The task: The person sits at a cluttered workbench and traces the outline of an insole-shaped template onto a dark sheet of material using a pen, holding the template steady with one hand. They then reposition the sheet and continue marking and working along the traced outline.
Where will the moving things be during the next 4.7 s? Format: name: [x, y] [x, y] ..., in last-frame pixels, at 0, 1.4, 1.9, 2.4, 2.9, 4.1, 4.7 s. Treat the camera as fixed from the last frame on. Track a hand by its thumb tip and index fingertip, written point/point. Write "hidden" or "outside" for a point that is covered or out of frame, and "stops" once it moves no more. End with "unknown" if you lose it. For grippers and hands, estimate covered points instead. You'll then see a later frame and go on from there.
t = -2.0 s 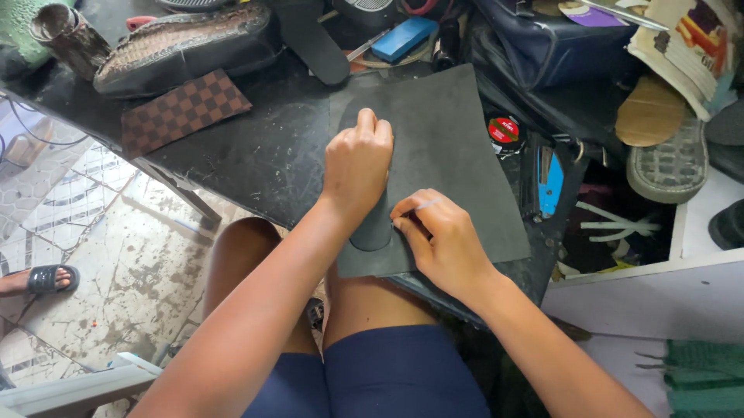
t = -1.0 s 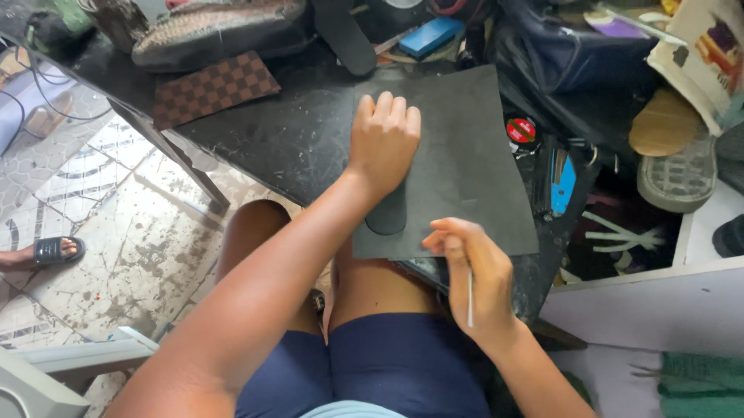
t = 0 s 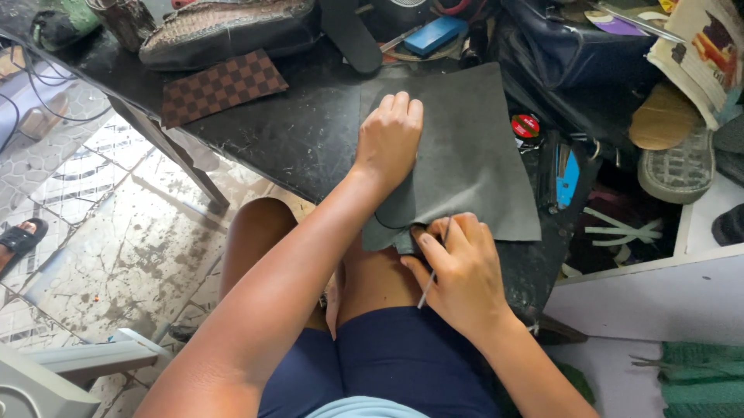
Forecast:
thin white pen refill: [434, 269] [515, 137] [459, 139] [439, 148] [439, 157] [430, 211] [419, 220]
black insole template: [393, 163] [396, 145] [397, 136] [397, 132] [398, 136] [391, 141] [392, 143]
left hand: [405, 130]/[412, 119] [409, 150]/[405, 137] [405, 173]/[406, 131] [406, 169]/[403, 147] [409, 170]/[404, 157] [402, 187]/[402, 155] [400, 188]/[399, 160]
right hand: [405, 263]/[415, 235] [510, 101]/[470, 113] [430, 150]/[426, 152] [420, 156]/[420, 156] [424, 164]/[423, 164] [417, 209]/[416, 206] [411, 216]/[407, 209]

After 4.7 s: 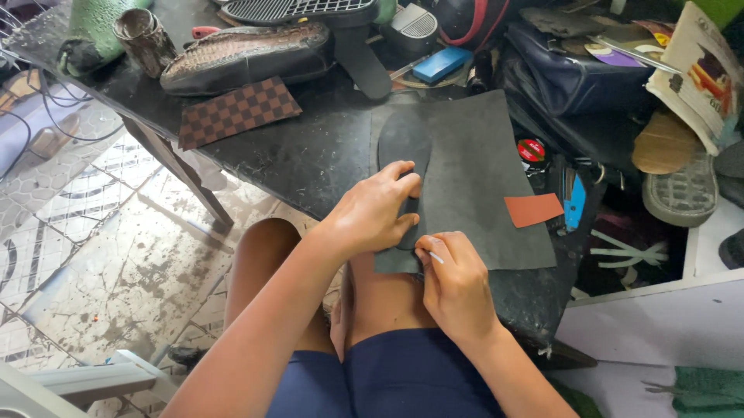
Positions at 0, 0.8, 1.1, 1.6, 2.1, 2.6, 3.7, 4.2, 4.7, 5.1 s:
thin white pen refill: [432, 255] [398, 252] [387, 250] [445, 236] [400, 249] [489, 219] [445, 247] [442, 248] [422, 253] [403, 253]
right hand: [425, 251]/[422, 244] [414, 259]/[402, 240] [406, 259]/[390, 238] [433, 240]/[431, 237] [403, 247]/[397, 243] [452, 225]/[455, 220] [428, 244]/[428, 243] [427, 243]/[429, 241] [426, 252]/[414, 247] [415, 256]/[397, 242]

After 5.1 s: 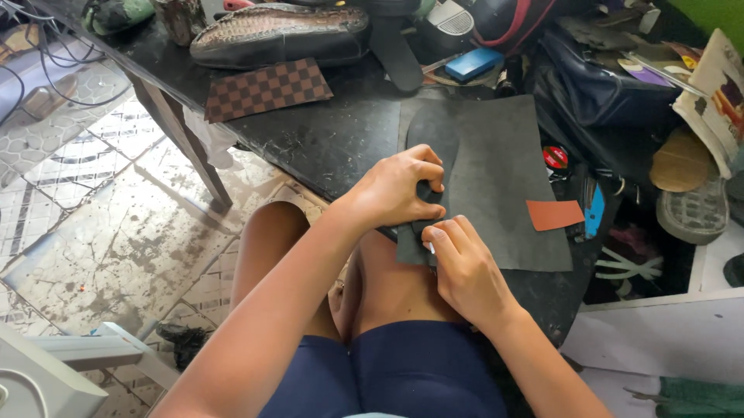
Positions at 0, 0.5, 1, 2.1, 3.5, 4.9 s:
thin white pen refill: [430, 246] [413, 235] [404, 211] [448, 239] [550, 215] [399, 163]
dark gray sheet of material: [479, 183] [479, 183] [479, 183] [479, 183] [474, 181] [464, 168]
left hand: [441, 214]/[432, 192] [437, 209]/[430, 189] [420, 196]/[430, 188] [420, 202]/[435, 186] [427, 203]/[439, 187] [477, 269]/[439, 214]
right hand: [441, 250]/[426, 235] [425, 240]/[410, 228] [411, 217]/[403, 209] [415, 228]/[415, 223] [533, 167]/[525, 164] [398, 192]/[404, 184]

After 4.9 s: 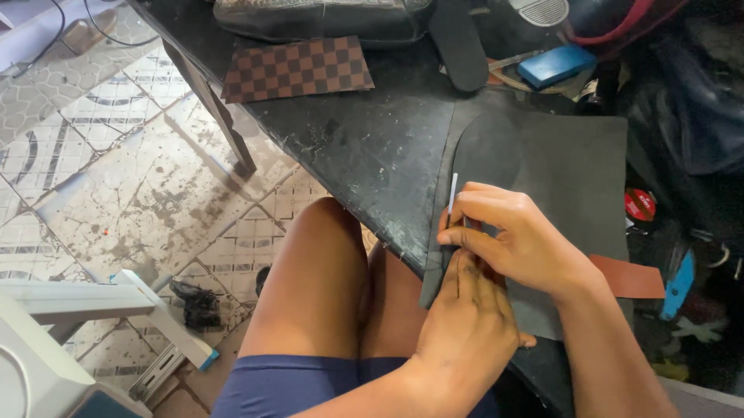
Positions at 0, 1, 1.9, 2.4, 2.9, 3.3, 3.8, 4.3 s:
thin white pen refill: [451, 203] [425, 234] [431, 223] [439, 198] [442, 202] [453, 172] [463, 164] [461, 195]
left hand: [523, 343]/[488, 265] [512, 338]/[483, 288] [509, 329]/[483, 277] [512, 324]/[487, 255] [513, 323]/[490, 263] [502, 287]/[488, 250] [499, 270]/[488, 257] [501, 262]/[490, 234]
right hand: [443, 241]/[452, 231] [431, 253]/[435, 244] [450, 239]/[435, 226] [458, 220]/[448, 206] [458, 221]/[448, 212] [450, 191]/[453, 188] [451, 194]/[453, 189] [459, 217]/[453, 210]

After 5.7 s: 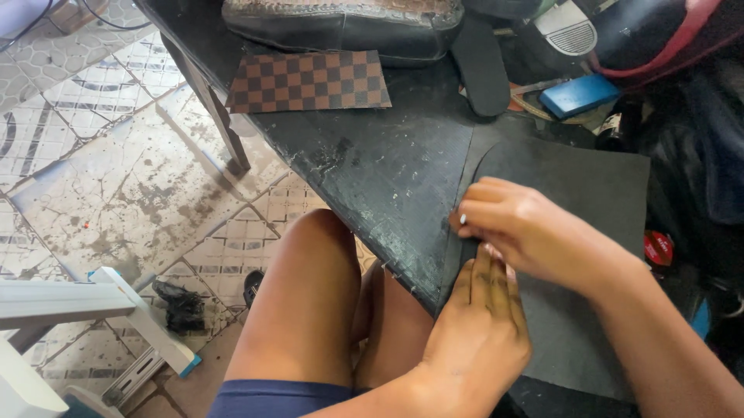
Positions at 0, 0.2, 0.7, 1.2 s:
thin white pen refill: [463, 219] [473, 171] [474, 119] [481, 116]
left hand: [512, 319]/[501, 266] [515, 317]/[504, 264] [514, 311]/[501, 260] [516, 297]/[503, 271]
right hand: [480, 246]/[471, 229] [480, 197]/[471, 189] [478, 151]/[481, 148] [475, 154]/[477, 145]

